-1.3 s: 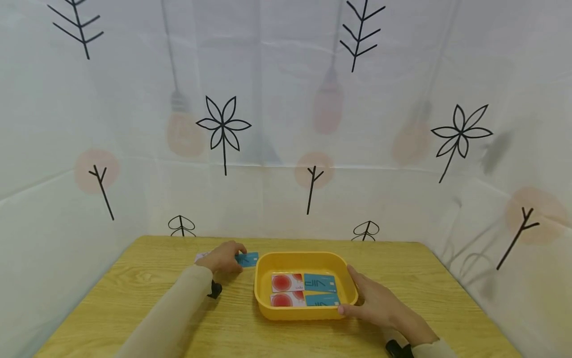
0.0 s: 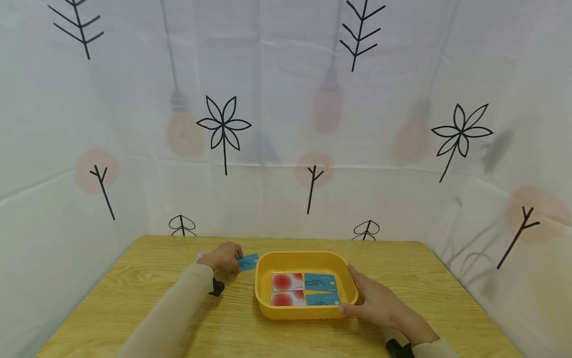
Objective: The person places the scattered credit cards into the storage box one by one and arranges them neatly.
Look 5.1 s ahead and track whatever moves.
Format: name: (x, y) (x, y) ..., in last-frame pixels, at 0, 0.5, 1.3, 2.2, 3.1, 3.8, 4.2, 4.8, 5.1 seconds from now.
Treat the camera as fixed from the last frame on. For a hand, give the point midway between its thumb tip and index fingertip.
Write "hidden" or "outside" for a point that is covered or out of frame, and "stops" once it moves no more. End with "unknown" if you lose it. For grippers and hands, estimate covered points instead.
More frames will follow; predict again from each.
teal VIP card: (247, 263) (247, 264) (245, 264) (238, 264) (253, 249) (279, 253) (294, 258) (311, 267) (317, 270)
left hand: (249, 266) (248, 267) (251, 267) (244, 268) (259, 254) (284, 257) (300, 263) (316, 271) (322, 273)

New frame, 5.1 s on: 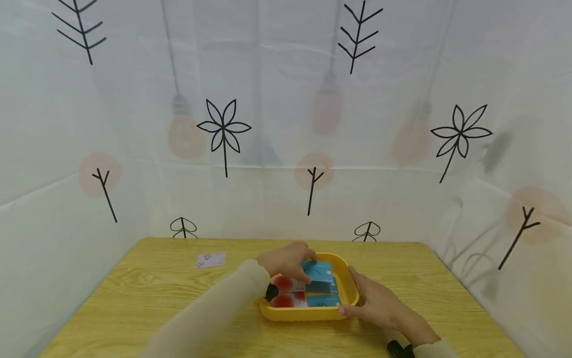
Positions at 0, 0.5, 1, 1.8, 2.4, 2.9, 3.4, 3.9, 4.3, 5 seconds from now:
teal VIP card: (317, 271) (323, 277) (323, 281) stops
left hand: (322, 274) (327, 280) (328, 284) (327, 289) (327, 289) (326, 289) (326, 289) (325, 290) (324, 290) (324, 273)

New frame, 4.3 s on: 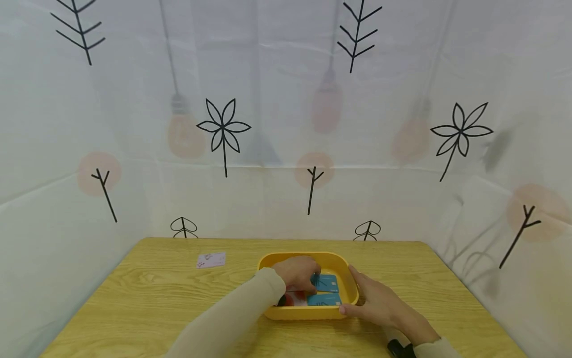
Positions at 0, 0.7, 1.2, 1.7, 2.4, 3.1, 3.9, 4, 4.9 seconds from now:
left hand: (324, 289) (324, 273) (299, 264) (266, 268) (232, 266) (220, 263) (216, 265) stops

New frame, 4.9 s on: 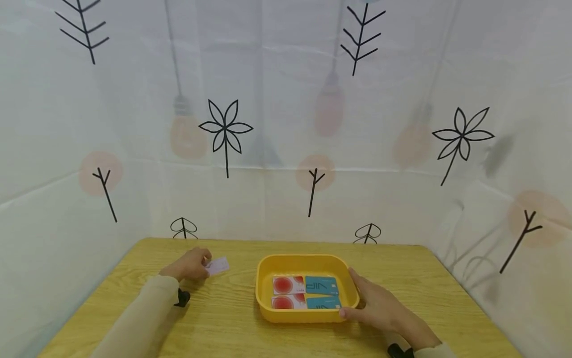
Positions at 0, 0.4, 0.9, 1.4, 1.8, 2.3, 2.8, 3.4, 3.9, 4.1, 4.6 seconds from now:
pale lavender card: (216, 266) (217, 266) (217, 266) (217, 266) (218, 266) (219, 268) (222, 268) (231, 265) (246, 258) (256, 259) (273, 266)
left hand: (215, 268) (216, 270) (216, 271) (219, 271) (221, 272) (222, 273) (225, 273) (235, 269) (252, 262) (260, 263) (277, 270)

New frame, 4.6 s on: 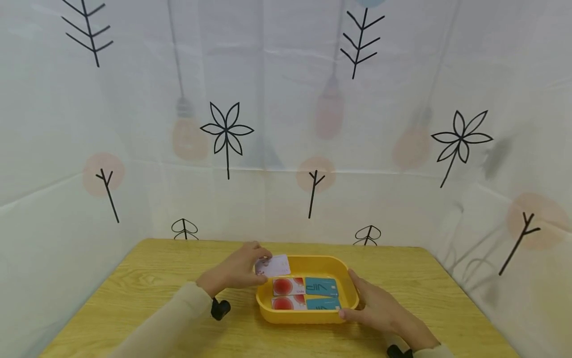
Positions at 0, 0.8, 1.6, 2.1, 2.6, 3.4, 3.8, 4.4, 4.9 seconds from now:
pale lavender card: (273, 266) (284, 274) (290, 281) (291, 283) stops
left hand: (277, 270) (290, 278) (295, 286) (296, 289) (295, 291) (295, 291) (294, 292) (295, 292) (295, 287)

